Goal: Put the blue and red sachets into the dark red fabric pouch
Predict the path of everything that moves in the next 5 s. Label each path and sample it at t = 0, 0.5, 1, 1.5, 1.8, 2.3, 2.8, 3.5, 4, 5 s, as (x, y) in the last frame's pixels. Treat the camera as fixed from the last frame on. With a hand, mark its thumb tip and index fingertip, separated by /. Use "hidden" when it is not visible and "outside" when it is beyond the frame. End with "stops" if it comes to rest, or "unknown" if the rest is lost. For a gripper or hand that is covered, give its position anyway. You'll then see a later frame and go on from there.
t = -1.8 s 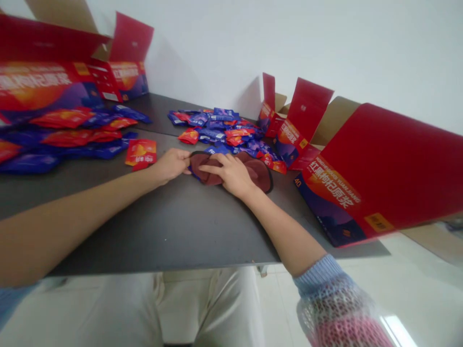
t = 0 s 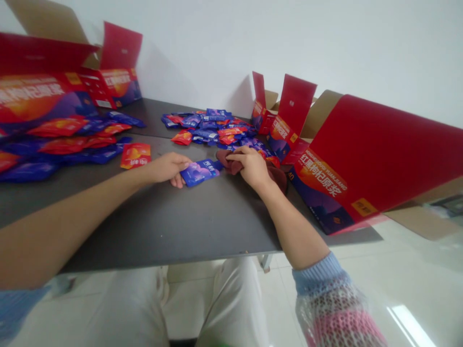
dark red cloth with black trim: (250, 168) (232, 175) (267, 168) (225, 176) (261, 172) (224, 164) (252, 170) (254, 179) (214, 175) (228, 175)
blue sachet: (200, 172) (189, 184) (197, 168) (198, 163) (200, 171) (195, 175) (194, 170) (194, 175) (191, 177) (183, 181)
left hand: (197, 170)/(199, 170) (192, 168)/(193, 172) (192, 165)/(196, 167) (191, 164)/(192, 168) (194, 165)/(198, 166) (189, 175)/(197, 171) (190, 174)/(193, 173) (188, 172)/(193, 176) (187, 176)/(191, 175) (192, 176)/(193, 177)
right hand: (236, 160)/(226, 158) (201, 173)/(186, 172) (245, 161)/(234, 153) (207, 188)/(182, 184) (236, 171)/(222, 160) (220, 167)/(201, 150) (221, 165)/(212, 163) (216, 173)/(217, 178) (199, 184)/(174, 177) (197, 177)/(183, 176)

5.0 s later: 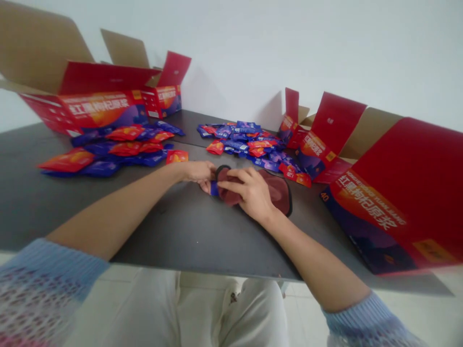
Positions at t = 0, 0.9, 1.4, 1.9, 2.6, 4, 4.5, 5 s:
dark red cloth with black trim: (260, 188) (265, 180) (289, 183) (263, 180) (258, 184) (271, 185) (295, 184) (271, 188)
blue sachet: (215, 188) (222, 186) (230, 185) (220, 187) (220, 187) (224, 185) (235, 178) (223, 181)
left hand: (224, 184)/(224, 185) (223, 186)/(223, 185) (224, 183)/(226, 181) (224, 181)/(228, 180) (222, 180)/(226, 182) (224, 187)/(223, 182) (215, 178)/(219, 174) (224, 195)/(224, 198)
right hand: (231, 187)/(217, 184) (237, 184)/(227, 187) (261, 184)/(254, 189) (237, 190)/(231, 196) (234, 181)/(225, 181) (245, 183)/(229, 182) (271, 174)/(257, 168) (247, 193)/(228, 180)

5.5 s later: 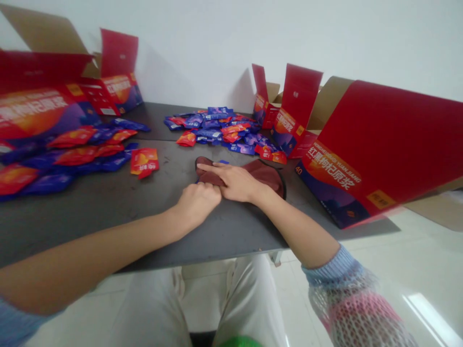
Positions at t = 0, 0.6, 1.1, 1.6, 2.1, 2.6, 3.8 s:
dark red cloth with black trim: (247, 174) (257, 175) (270, 169) (236, 171) (259, 167) (240, 172) hidden
blue sachet: (203, 174) (209, 174) (209, 165) (207, 166) (205, 173) hidden (215, 176)
left hand: (206, 193)/(209, 195) (213, 192)/(214, 192) (203, 176)/(206, 174) (193, 176)/(196, 167) (199, 176)/(193, 174) (198, 173)/(202, 174) (203, 176)/(201, 180)
right hand: (218, 185)/(200, 166) (221, 172)/(219, 146) (240, 155)/(243, 147) (209, 174)/(190, 159) (226, 164)/(217, 161) (209, 187)/(198, 176) unknown

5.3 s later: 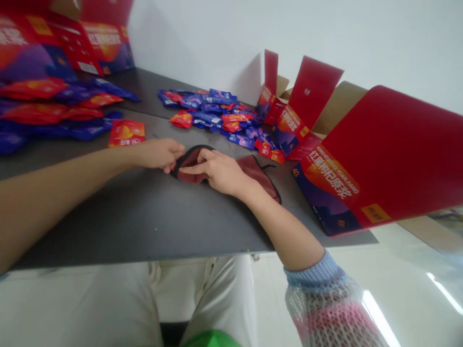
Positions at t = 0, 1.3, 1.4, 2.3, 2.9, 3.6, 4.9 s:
dark red cloth with black trim: (237, 171) (267, 164) (272, 165) (239, 174) (259, 169) (241, 173) (272, 177)
blue sachet: hidden (205, 162) (205, 165) (220, 153) (199, 164) (189, 163) (202, 168)
left hand: (183, 160)/(181, 168) (184, 160)/(188, 161) (183, 160)/(188, 160) (189, 160)/(184, 163) (189, 163)/(176, 165) (185, 162)/(181, 167) (182, 161)/(181, 166)
right hand: (203, 170)/(182, 171) (235, 156)/(220, 153) (246, 155)/(232, 149) (200, 174)/(180, 162) (223, 161)/(214, 149) (202, 183)/(183, 177) (236, 168)/(228, 160)

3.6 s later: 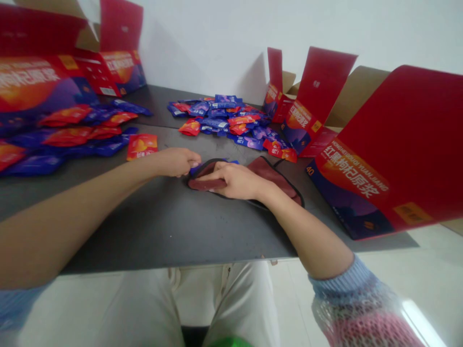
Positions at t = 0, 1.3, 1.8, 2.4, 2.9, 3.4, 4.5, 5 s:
dark red cloth with black trim: (250, 176) (284, 178) (248, 174) (282, 174) (269, 172) (267, 175) (249, 171) (283, 170)
blue sachet: (199, 170) (212, 173) (212, 172) (213, 171) (208, 172) (207, 173) hidden (214, 169)
left hand: (195, 169)/(192, 174) (192, 168)/(192, 173) (193, 168)/(192, 173) (195, 168)/(196, 167) (194, 168)/(193, 170) (197, 164)/(193, 168) (198, 167)/(200, 168) (195, 165)/(193, 169)
right hand: (212, 189)/(194, 184) (245, 171)/(237, 163) (219, 183)/(192, 188) (246, 164)/(234, 153) (232, 166)/(222, 160) (231, 166)/(218, 159) (218, 178)/(196, 174) (252, 159)/(238, 152)

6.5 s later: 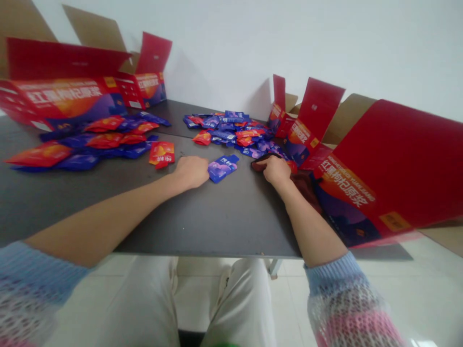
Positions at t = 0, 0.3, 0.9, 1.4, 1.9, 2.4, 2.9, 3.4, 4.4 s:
dark red cloth with black trim: (293, 179) (271, 180) (267, 176) (303, 196) (304, 194) (301, 193) (304, 193) (285, 185) (295, 188)
blue sachet: (222, 168) (215, 148) (228, 162) (239, 174) (157, 98) hidden hidden hidden hidden
red sachet: (203, 139) (203, 139) (203, 139) (203, 139) (203, 139) (203, 139) (203, 139) (204, 139) (236, 174)
left hand: (205, 168)/(203, 169) (196, 152)/(195, 151) (217, 178)/(219, 177) (221, 172)/(222, 172) (127, 80)/(122, 80) (122, 124)/(101, 124) (217, 135)/(194, 133) (201, 147)/(196, 127) (235, 183)/(222, 153)
right hand: (265, 166)/(257, 163) (241, 171)/(229, 161) (230, 175)/(219, 170) (265, 178)/(260, 177) (271, 177)/(263, 170) (269, 176)/(263, 169) (269, 177)/(264, 169) (257, 170)/(253, 166) (259, 161)/(261, 162)

